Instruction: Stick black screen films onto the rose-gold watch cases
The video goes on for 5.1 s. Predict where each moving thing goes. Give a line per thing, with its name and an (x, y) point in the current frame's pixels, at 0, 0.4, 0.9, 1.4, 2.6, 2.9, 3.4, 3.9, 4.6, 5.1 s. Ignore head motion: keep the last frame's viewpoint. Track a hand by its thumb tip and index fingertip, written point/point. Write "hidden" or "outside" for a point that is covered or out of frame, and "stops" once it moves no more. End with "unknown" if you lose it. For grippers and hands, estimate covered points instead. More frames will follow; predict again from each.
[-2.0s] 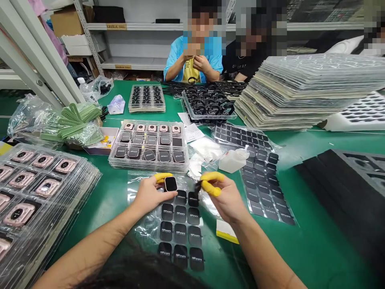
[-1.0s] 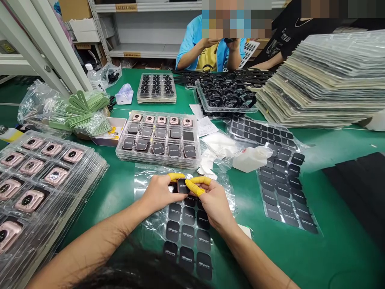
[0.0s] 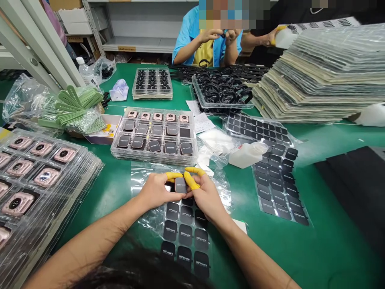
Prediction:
rose-gold watch case: (180, 185) (180, 186) (184, 133) stops
rose-gold watch case: (184, 119) (184, 119) (184, 119) hidden (177, 181) (178, 181) (177, 183) (173, 184) (179, 182) (179, 185)
black screen film: (180, 185) (180, 185) (184, 133) stops
small white wipe: (205, 166) (205, 166) (205, 166) (205, 166) (205, 166) (204, 161) (177, 177) (172, 180) (189, 181) (188, 182)
left hand: (184, 196)/(185, 181) (184, 197)/(185, 181) (187, 197)/(186, 177) (185, 193)/(185, 175) (182, 192)/(179, 174) (181, 192)/(182, 175) (181, 194)/(181, 178) stops
right hand: (175, 180)/(183, 172) (173, 186)/(180, 172) (178, 127)/(184, 130) unknown

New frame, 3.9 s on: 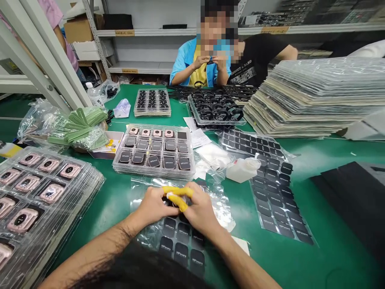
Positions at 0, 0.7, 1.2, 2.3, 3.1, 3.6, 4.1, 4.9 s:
rose-gold watch case: (173, 199) (178, 196) (178, 199) (184, 212) (182, 199) stops
small white wipe: (171, 195) (188, 196) (189, 198) hidden (200, 181) stops
left hand: (180, 209)/(181, 192) (184, 207)/(179, 188) (185, 208)/(179, 191) (189, 228)/(188, 202) (184, 209)/(183, 191) (183, 210)/(183, 193) (184, 209)/(184, 193) (186, 213)/(184, 196)
right hand: (178, 191)/(177, 195) (193, 194)/(188, 185) (183, 191)/(182, 189) (195, 191)/(188, 187) (181, 194)/(187, 194) (179, 198)/(186, 197) (178, 197)/(186, 197) (175, 200)/(181, 187)

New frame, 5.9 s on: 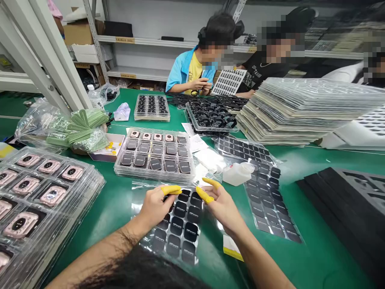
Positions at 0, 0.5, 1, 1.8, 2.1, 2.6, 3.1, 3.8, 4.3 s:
rose-gold watch case: (170, 138) (170, 138) (170, 138) (179, 153) (179, 199) (177, 197) (180, 203) (181, 201) (179, 199)
clear sheet of black films: (177, 225) (174, 220) (179, 222) (184, 230) stops
small white wipe: (200, 177) (200, 177) (200, 177) (200, 177) (200, 177) (200, 177) (197, 204) (190, 189) (205, 188)
left hand: (173, 193)/(180, 191) (173, 187)/(173, 184) (178, 196)/(181, 191) (181, 199)/(179, 184) (181, 210)/(180, 186) (178, 206)/(181, 191) (184, 216)/(185, 198) (186, 214)/(182, 197) (183, 205)/(180, 192)

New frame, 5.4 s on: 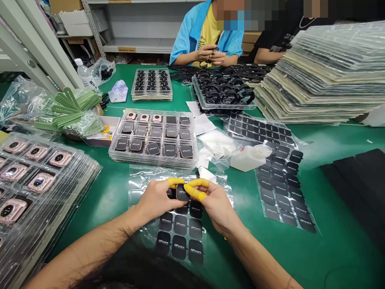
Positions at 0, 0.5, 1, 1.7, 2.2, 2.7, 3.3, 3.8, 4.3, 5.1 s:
right hand: (181, 187)/(186, 188) (181, 187)/(187, 189) (183, 187)/(187, 187) (183, 187)/(188, 187) (181, 188)/(188, 187) (181, 189)/(188, 187) (179, 189)/(188, 187) (176, 196)/(185, 177) (177, 191)/(186, 176) (176, 196)/(185, 176)

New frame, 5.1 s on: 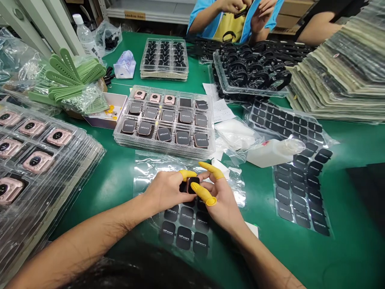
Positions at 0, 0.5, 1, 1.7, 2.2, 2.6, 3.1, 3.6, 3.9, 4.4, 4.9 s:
rose-gold watch case: (193, 185) (192, 180) (195, 182) (212, 184) (213, 187) stops
black screen film: (193, 185) (192, 180) (195, 182) (213, 187) (213, 189) stops
left hand: (193, 194)/(195, 179) (197, 194)/(193, 172) (200, 195)/(196, 170) (203, 194)/(204, 190) (208, 197)/(210, 190) (209, 198)/(213, 190) (212, 198)/(210, 192) (211, 200)/(218, 189) (209, 199)/(211, 194) (210, 199)/(210, 194) (212, 200)/(210, 195)
right hand: (186, 187)/(196, 166) (201, 173)/(192, 170) (196, 182)/(192, 174) (210, 187)/(203, 182) (214, 187)/(207, 181) (212, 186)/(205, 183) stops

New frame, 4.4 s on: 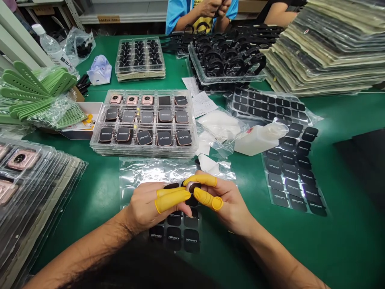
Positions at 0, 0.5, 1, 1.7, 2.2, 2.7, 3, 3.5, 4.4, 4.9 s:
rose-gold watch case: (192, 192) (192, 192) (187, 189) (186, 194) (185, 191) (191, 193) (192, 191) (191, 191) (184, 187) (185, 188)
black screen film: (193, 193) (192, 194) hidden hidden (185, 192) (191, 193) (192, 191) (191, 191) (184, 187) (185, 188)
left hand: (193, 204)/(191, 199) (195, 205)/(191, 201) (193, 204)/(191, 183) (191, 200)/(196, 190) (188, 200)/(189, 185) (183, 189)/(184, 196) (181, 186)/(176, 202) (185, 187)/(183, 196) (194, 205)/(183, 176) (191, 211)/(181, 180)
right hand: (192, 190)/(185, 189) (192, 190)/(185, 188) (186, 192)/(185, 182) (179, 199)/(187, 190) (181, 207)/(189, 190) (190, 192)/(184, 187) (191, 188)/(184, 183) (188, 189)/(182, 181) (179, 193)/(185, 177) (178, 207)/(179, 173)

